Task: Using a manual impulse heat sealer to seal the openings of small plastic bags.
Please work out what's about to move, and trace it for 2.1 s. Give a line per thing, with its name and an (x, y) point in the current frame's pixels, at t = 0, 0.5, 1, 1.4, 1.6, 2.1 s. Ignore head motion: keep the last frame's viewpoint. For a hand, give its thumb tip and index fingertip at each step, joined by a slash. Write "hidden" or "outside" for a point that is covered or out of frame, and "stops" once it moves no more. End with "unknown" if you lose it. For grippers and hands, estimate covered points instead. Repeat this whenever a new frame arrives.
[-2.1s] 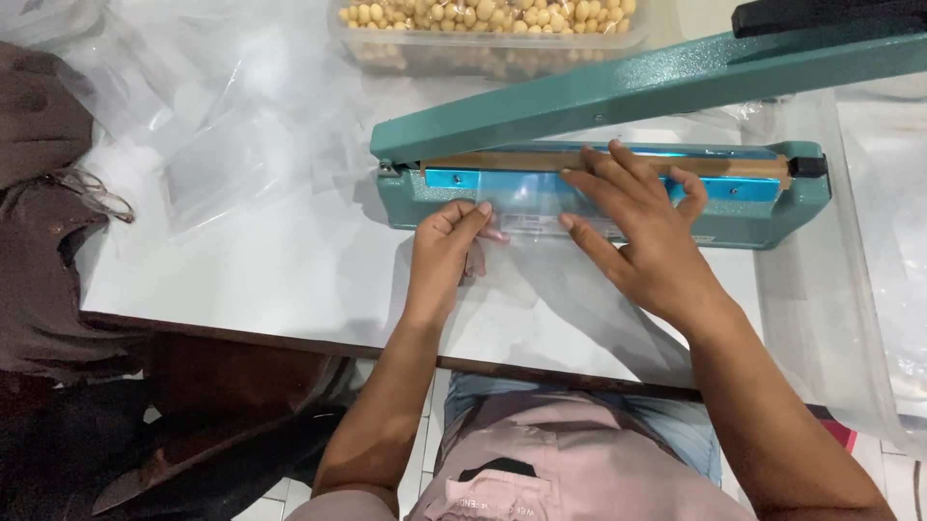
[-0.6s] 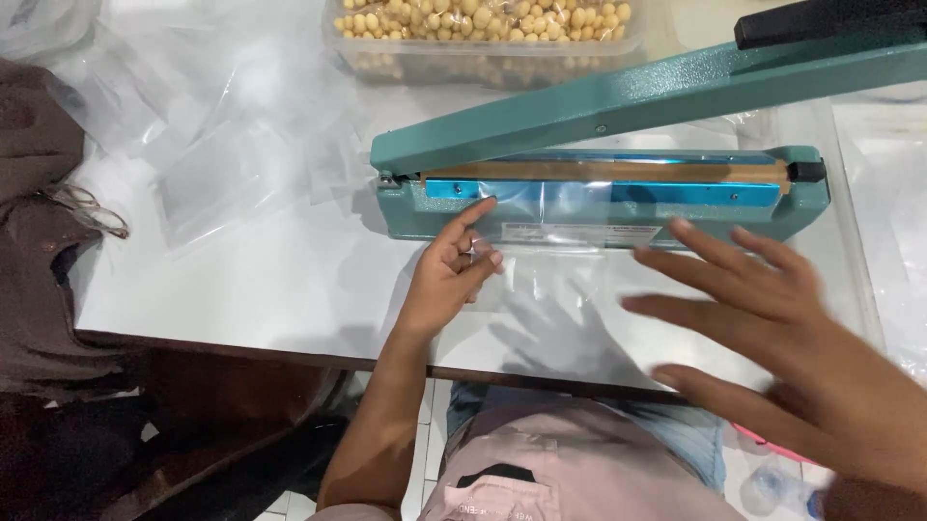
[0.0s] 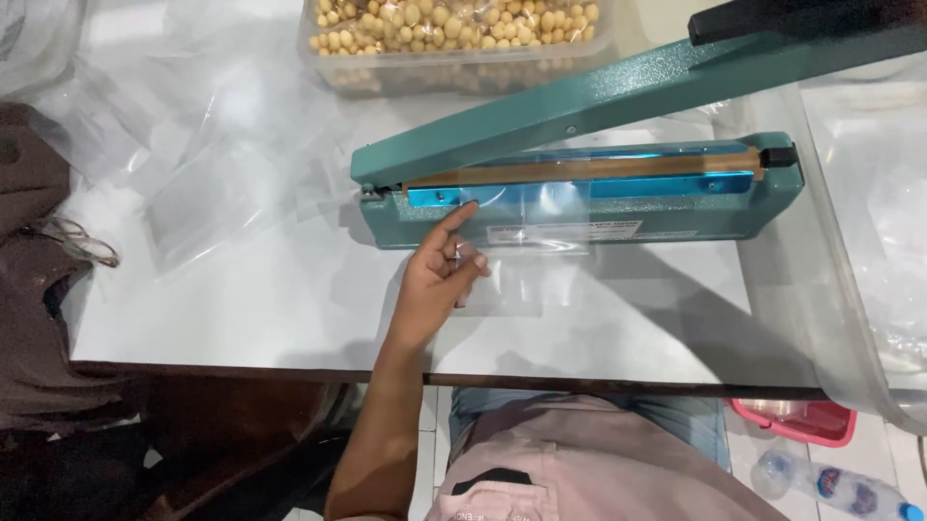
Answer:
teal heat sealer arm with black handle: (626, 91) (622, 120) (604, 137) (595, 148) stops

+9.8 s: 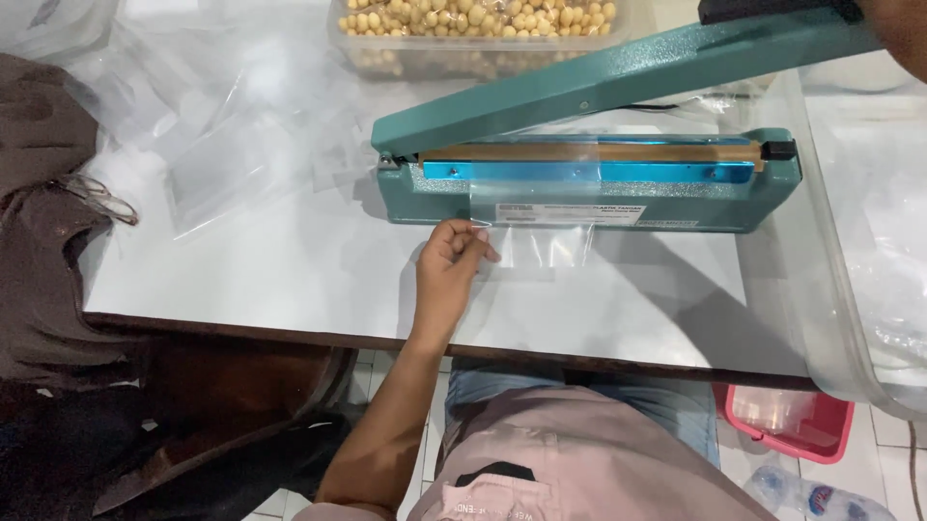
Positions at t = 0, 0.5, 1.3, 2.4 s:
teal heat sealer arm with black handle: (619, 105) (640, 73) stops
small clear plastic bag: (535, 204) (538, 199) (646, 224) (602, 238)
left hand: (483, 235)/(485, 235) (478, 210)/(480, 211) (552, 282)/(555, 280) (570, 193)/(577, 189)

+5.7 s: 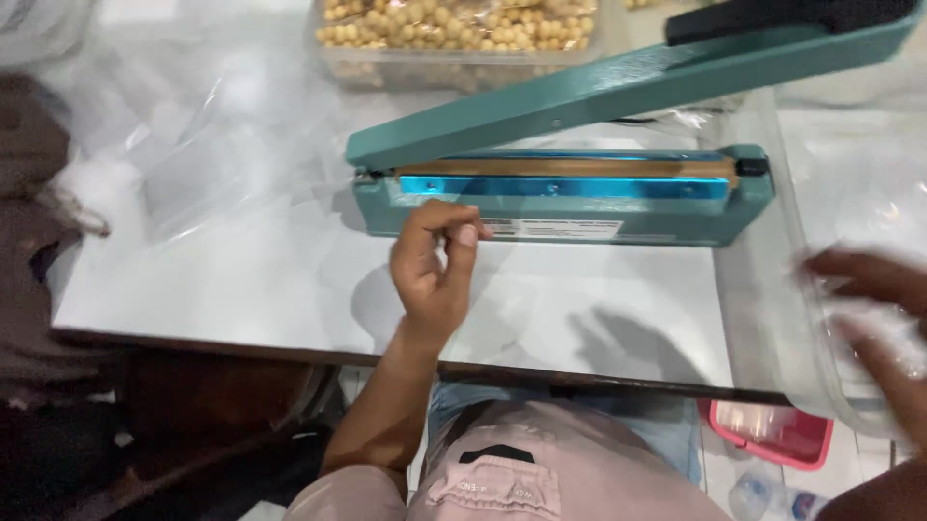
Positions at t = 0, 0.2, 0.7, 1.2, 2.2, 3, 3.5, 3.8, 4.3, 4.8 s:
small clear plastic bag: hidden hidden (278, 146) (259, 91) (561, 216) (534, 234) (545, 224) (541, 239) (530, 247) (521, 241)
left hand: (462, 226)/(469, 214) (330, 157)/(335, 158) (345, 155)/(309, 124) (262, 134)/(239, 83) (534, 248)/(519, 188) (476, 179)/(487, 184) (508, 207)/(506, 199) (505, 218)/(502, 214) (484, 207)/(486, 219) (474, 193)/(463, 226)
right hand: (841, 307)/(823, 254) (631, 341)/(600, 296) (543, 289)/(521, 259) (546, 289)/(527, 264) (620, 221)/(592, 205) (590, 238)/(586, 199) (599, 222)/(613, 186) (594, 225)/(607, 193) (584, 238)/(596, 220) (570, 228)/(568, 174)

